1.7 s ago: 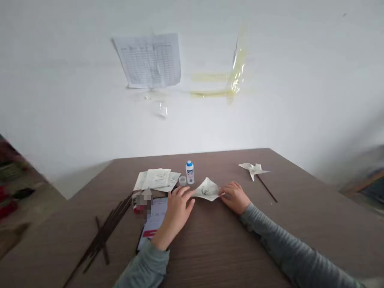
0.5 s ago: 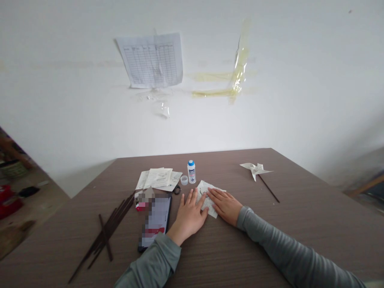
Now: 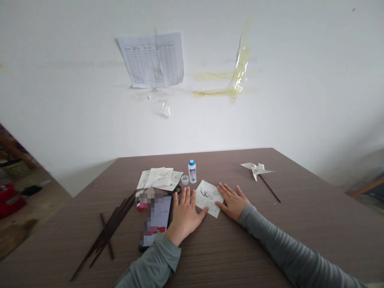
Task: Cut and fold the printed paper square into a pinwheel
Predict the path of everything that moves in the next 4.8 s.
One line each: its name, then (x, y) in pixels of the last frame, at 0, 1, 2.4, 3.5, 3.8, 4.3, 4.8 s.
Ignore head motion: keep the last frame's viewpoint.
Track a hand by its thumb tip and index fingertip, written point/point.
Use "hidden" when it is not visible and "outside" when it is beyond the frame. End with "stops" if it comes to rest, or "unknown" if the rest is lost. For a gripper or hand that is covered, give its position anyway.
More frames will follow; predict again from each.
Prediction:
black-handled scissors: (177, 190) (177, 190) (183, 195) (184, 185) (194, 191) (201, 197) (204, 198)
left hand: (203, 207)/(198, 192) (201, 207)/(206, 196) (182, 199)/(185, 199) (180, 191)/(184, 195) (191, 198)/(195, 201) (199, 207)/(203, 210) (199, 209)/(201, 199)
right hand: (217, 202)/(213, 188) (218, 205)/(210, 191) (217, 206)/(212, 190) (216, 207)/(210, 192) (215, 205)/(210, 194) (216, 204)/(206, 193) (218, 200)/(212, 199)

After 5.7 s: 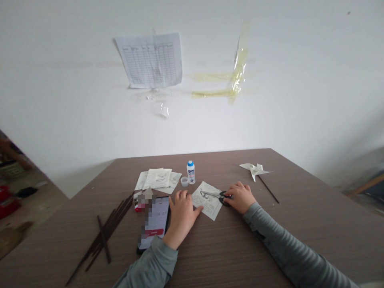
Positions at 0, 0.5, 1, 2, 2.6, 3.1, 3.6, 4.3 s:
printed paper square: (208, 199) (210, 198) (211, 200) (214, 189) (207, 187) (205, 183) (209, 186) (208, 184)
black-handled scissors: (218, 196) (223, 190) (222, 191) (228, 181) (230, 185) (229, 186) (231, 186) (231, 184)
left hand: (196, 206)/(195, 200) (195, 206)/(195, 196) (196, 207)/(197, 196) (210, 200)/(205, 201) (204, 196)/(197, 197) (198, 193)/(192, 193) (205, 195)/(197, 197) (211, 203)/(205, 201)
right hand: (224, 199)/(221, 198) (226, 195)/(223, 188) (225, 197)/(221, 191) (222, 187)/(226, 184) (226, 189)/(227, 180) (221, 191)/(224, 187) (220, 190)/(227, 185) (222, 186)/(227, 182)

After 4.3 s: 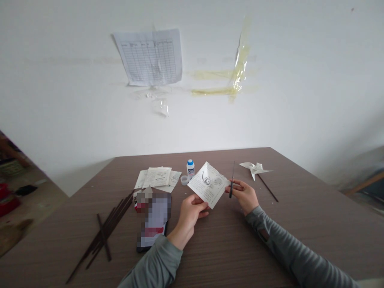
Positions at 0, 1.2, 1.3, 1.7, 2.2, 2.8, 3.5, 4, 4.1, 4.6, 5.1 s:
printed paper square: (209, 184) (193, 175) (192, 175) (190, 174) (191, 174) stops
black-handled scissors: (232, 183) (217, 208) (217, 208) (214, 211) stops
left hand: (212, 202)/(205, 201) (203, 191)/(193, 194) stops
right hand: (223, 186)/(228, 181) (212, 218)/(211, 211) (210, 218)/(211, 213) (209, 220)/(209, 218) (208, 221)/(208, 219) stops

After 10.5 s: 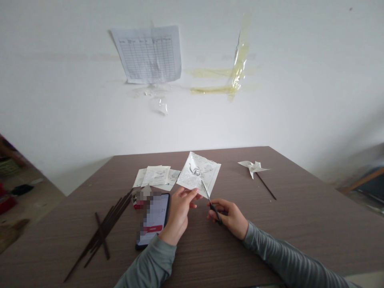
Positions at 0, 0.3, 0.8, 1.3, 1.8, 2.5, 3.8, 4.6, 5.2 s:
printed paper square: (199, 174) (199, 174) (201, 175) (200, 174) (200, 175) (200, 175) hidden (211, 183) (209, 186)
black-handled scissors: (209, 201) (209, 201) (209, 200) (210, 200) (210, 200) (210, 200) (236, 181) (231, 185) (228, 188)
right hand: (202, 213)/(206, 208) (202, 213)/(206, 208) (203, 211)/(205, 207) (202, 210)/(206, 207) (202, 213)/(205, 208) (203, 213)/(206, 208) (228, 183)/(232, 178) (221, 189)/(228, 184) (218, 193)/(224, 188)

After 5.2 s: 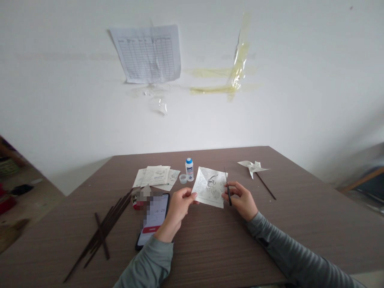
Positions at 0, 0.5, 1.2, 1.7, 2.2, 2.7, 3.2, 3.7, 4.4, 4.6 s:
printed paper square: (209, 186) (208, 181) (208, 183) (203, 180) (193, 174) (191, 172) stops
black-handled scissors: (228, 188) (227, 186) (226, 187) (226, 188) (220, 193) (213, 205) (210, 208) stops
left hand: (201, 194)/(197, 196) (208, 194)/(201, 194) (209, 197)/(203, 195) (205, 195)/(199, 195) (195, 190)/(191, 191) (195, 187)/(189, 191) stops
right hand: (218, 193)/(224, 188) (215, 190)/(222, 186) (213, 192)/(222, 187) (214, 192)/(220, 187) (214, 197)/(214, 193) (207, 210)/(209, 211) (204, 217)/(206, 216) stops

